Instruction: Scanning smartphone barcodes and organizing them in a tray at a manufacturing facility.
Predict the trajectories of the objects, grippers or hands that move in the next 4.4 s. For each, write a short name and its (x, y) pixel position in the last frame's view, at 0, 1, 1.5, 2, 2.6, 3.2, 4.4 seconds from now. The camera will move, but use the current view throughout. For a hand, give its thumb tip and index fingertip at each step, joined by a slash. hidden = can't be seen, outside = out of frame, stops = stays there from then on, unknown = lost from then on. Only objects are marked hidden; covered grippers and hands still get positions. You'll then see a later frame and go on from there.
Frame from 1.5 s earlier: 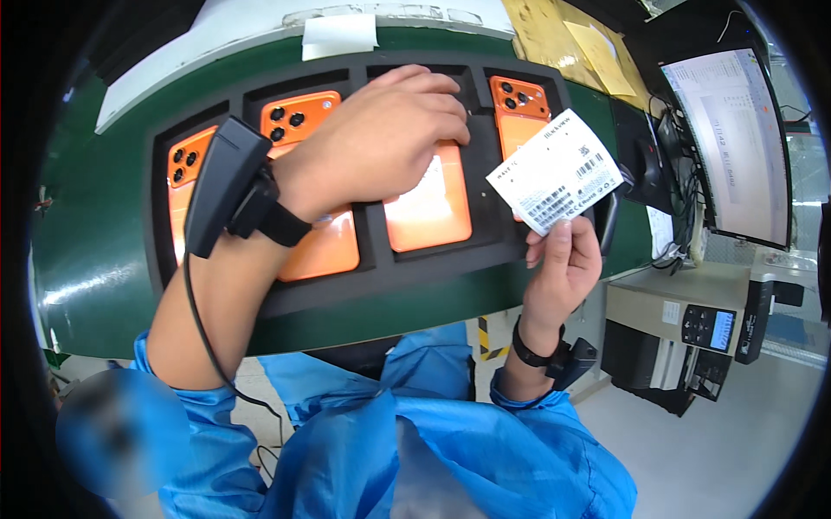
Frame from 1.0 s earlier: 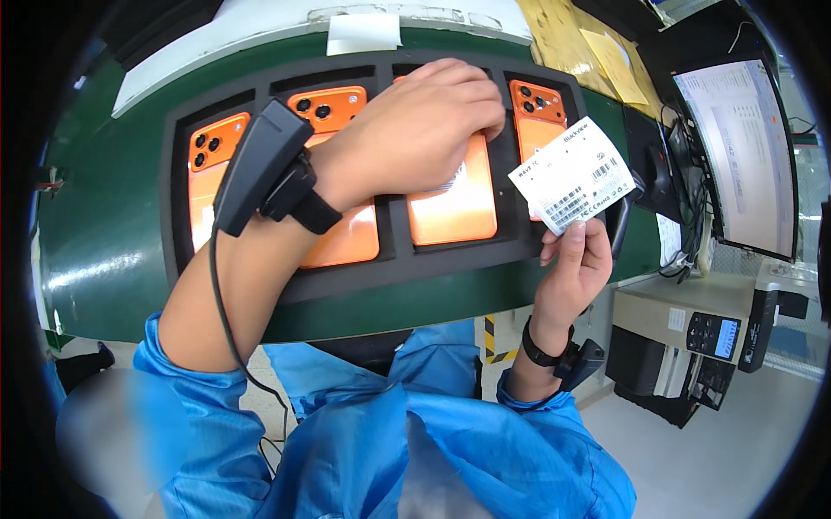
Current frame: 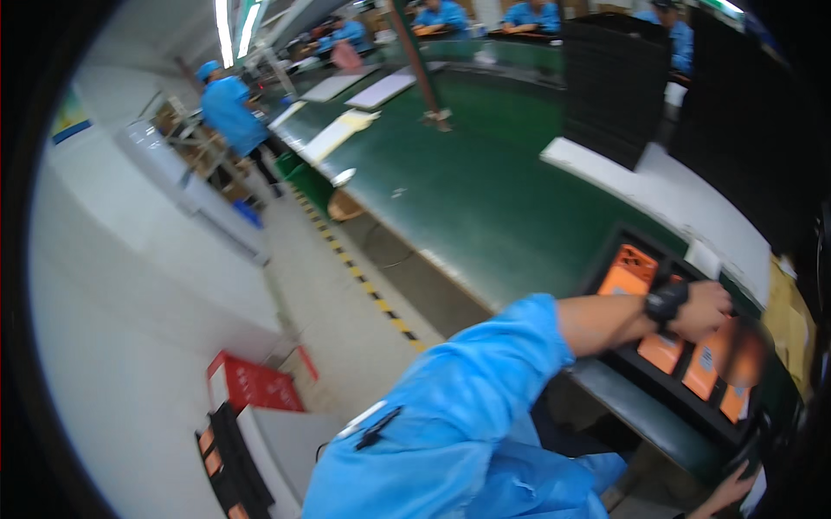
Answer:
black barcode scanner: (753, 448) (697, 362) (763, 432) (750, 436) stops
left hand: (705, 331)/(711, 327) (680, 287)/(692, 283) (682, 323)/(689, 318) (679, 326)/(683, 321) (677, 323)/(681, 320) (677, 321)/(680, 318) (677, 317)/(678, 313)
right hand: (745, 463)/(754, 462) (712, 373)/(684, 360) (760, 435)/(751, 434) (754, 450)/(753, 440) stops

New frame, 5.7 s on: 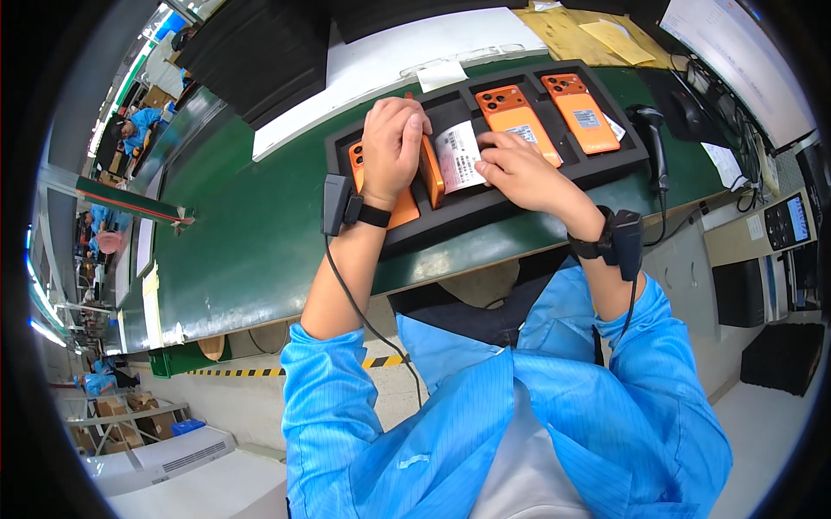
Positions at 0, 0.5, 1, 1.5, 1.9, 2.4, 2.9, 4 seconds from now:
black barcode scanner: (653, 143) (647, 135) (621, 150) (427, 196) (496, 168) (654, 151) (653, 144) (653, 144)
white barcode label: (460, 157) (474, 167) stops
left hand: (415, 117)/(419, 131) (477, 160)/(484, 143) (427, 120)/(433, 107) (367, 127)/(362, 119) (363, 138)/(360, 137) (391, 160)/(379, 144) (383, 161)/(376, 142) (385, 156)/(378, 139)
right hand: (480, 168)/(484, 164) (653, 130)/(651, 132) (643, 142)/(592, 135) (428, 176)/(409, 204) (501, 172)/(481, 169) (659, 143)/(649, 150) (678, 148)/(665, 136) (685, 155)/(675, 145)

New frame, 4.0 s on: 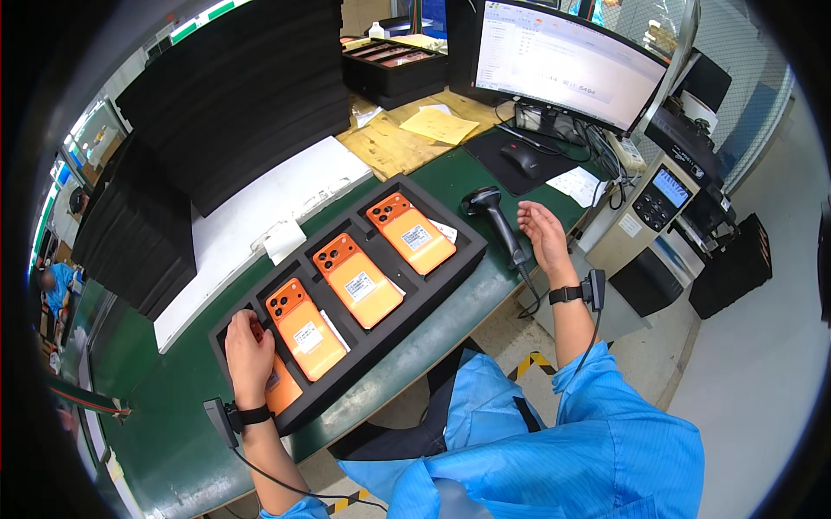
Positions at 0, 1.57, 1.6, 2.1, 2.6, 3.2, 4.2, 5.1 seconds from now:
orange smartphone: (273, 372) (273, 372) (273, 372) (270, 383) (257, 383) (269, 373) (270, 380) (263, 363)
white barcode label: hidden (684, 239) (685, 239) (650, 252) (273, 353) (282, 361) (293, 374) (282, 376)
left hand: (265, 334)/(254, 321) (265, 336)/(254, 321) (265, 336)/(254, 321) (258, 337)/(247, 319) (234, 326)/(219, 317) (245, 325)/(232, 313) (269, 340)/(270, 334) (260, 397)/(228, 375)
right hand: (534, 210)/(521, 204) (666, 238)/(659, 238) (667, 239)/(659, 239) (637, 257)/(628, 256) (295, 360)/(316, 364) (290, 362)/(288, 348) (290, 361)/(291, 352) (321, 344)/(312, 336)

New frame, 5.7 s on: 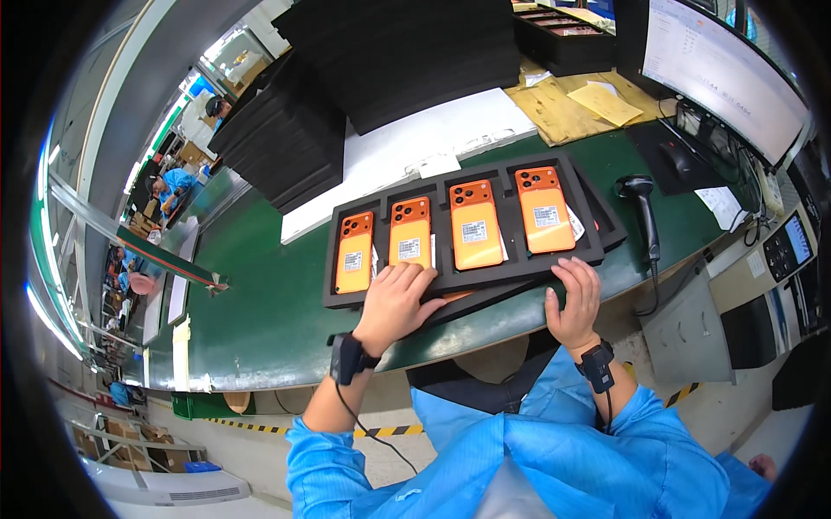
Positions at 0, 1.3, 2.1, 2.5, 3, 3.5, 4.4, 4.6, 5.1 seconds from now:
black barcode scanner: (643, 211) (643, 211) (600, 220) (603, 223) (632, 194) stops
black foam tray: (445, 231) (439, 128) stops
orange smartphone: (355, 253) (371, 150) stops
orange smartphone: (410, 239) (413, 133) stops
orange smartphone: (475, 224) (458, 117) stops
left hand: (435, 295)/(429, 272) (462, 195)/(456, 186) (479, 199)/(474, 182) (477, 200)/(472, 182) (477, 202)/(473, 183) (505, 191)/(511, 174) (572, 228)/(573, 217) (571, 227)/(572, 218) (563, 227)/(565, 217)
right hand: (555, 290)/(557, 269) (636, 251)/(647, 229) (607, 216)/(599, 226) (617, 216)/(607, 228) (635, 195)/(634, 195) (675, 189)/(658, 179) (723, 265)/(714, 260) (764, 283)/(756, 278) (781, 304)/(778, 297)

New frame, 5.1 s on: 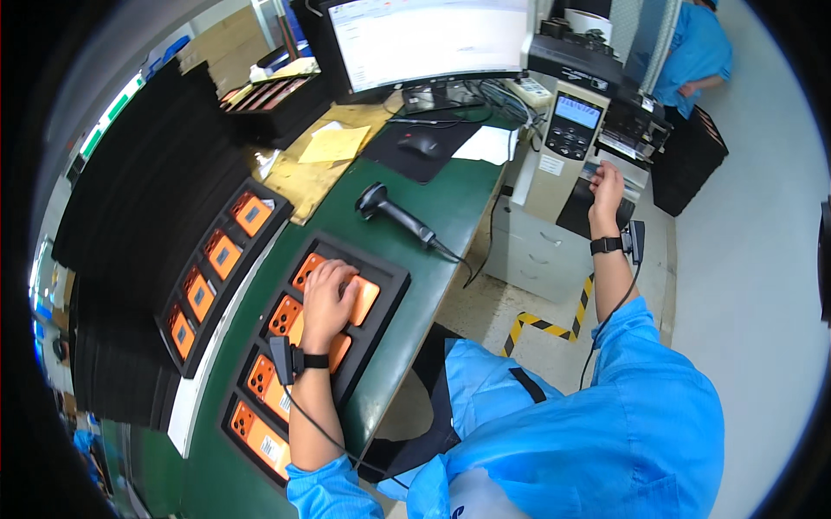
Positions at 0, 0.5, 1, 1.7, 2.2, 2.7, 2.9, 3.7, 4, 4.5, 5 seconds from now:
black barcode scanner: (395, 213) (395, 213) (395, 213) (395, 213) (404, 203) (343, 344) (334, 347) (390, 233) (385, 238) (393, 223) (383, 223)
white barcode label: hidden (620, 153) (623, 156) (428, 223) (361, 284) stops
left hand: (356, 285)/(352, 274) (357, 281)/(353, 272) (357, 280)/(355, 272) (329, 263)/(325, 266) (337, 266)/(335, 261) (282, 301)/(276, 292) (281, 308)/(267, 305) outside outside (366, 386)/(348, 366) (314, 320)/(312, 313)
right hand: (606, 164)/(599, 161) (606, 150)/(598, 157) (608, 164)/(602, 169) (459, 235)/(461, 237) (405, 206)/(411, 199) (350, 321)/(341, 347) (338, 325)/(335, 349) (391, 224)/(383, 235) (386, 225)/(379, 235) (394, 218)/(398, 211) (418, 194)/(405, 190)

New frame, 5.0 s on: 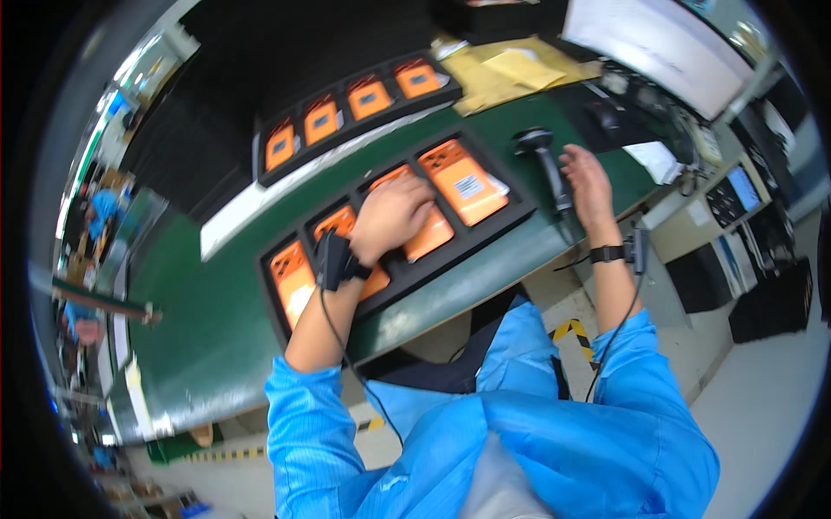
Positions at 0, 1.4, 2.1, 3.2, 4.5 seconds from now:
black barcode scanner: (547, 165) (547, 165) (547, 165) (407, 275) (572, 173)
orange smartphone: (415, 218) (415, 218) (400, 240) (443, 194) (443, 194)
white barcode label: hidden (742, 247) (576, 181) hidden hidden
left hand: (428, 206)/(429, 199) (413, 221)/(414, 214) (410, 199)/(398, 201) (346, 200)/(338, 191) (368, 180)/(361, 174)
right hand: (581, 158)/(570, 147) (729, 238)/(722, 237) (584, 214)/(574, 215) (407, 264)/(392, 280) (588, 169)/(582, 167)

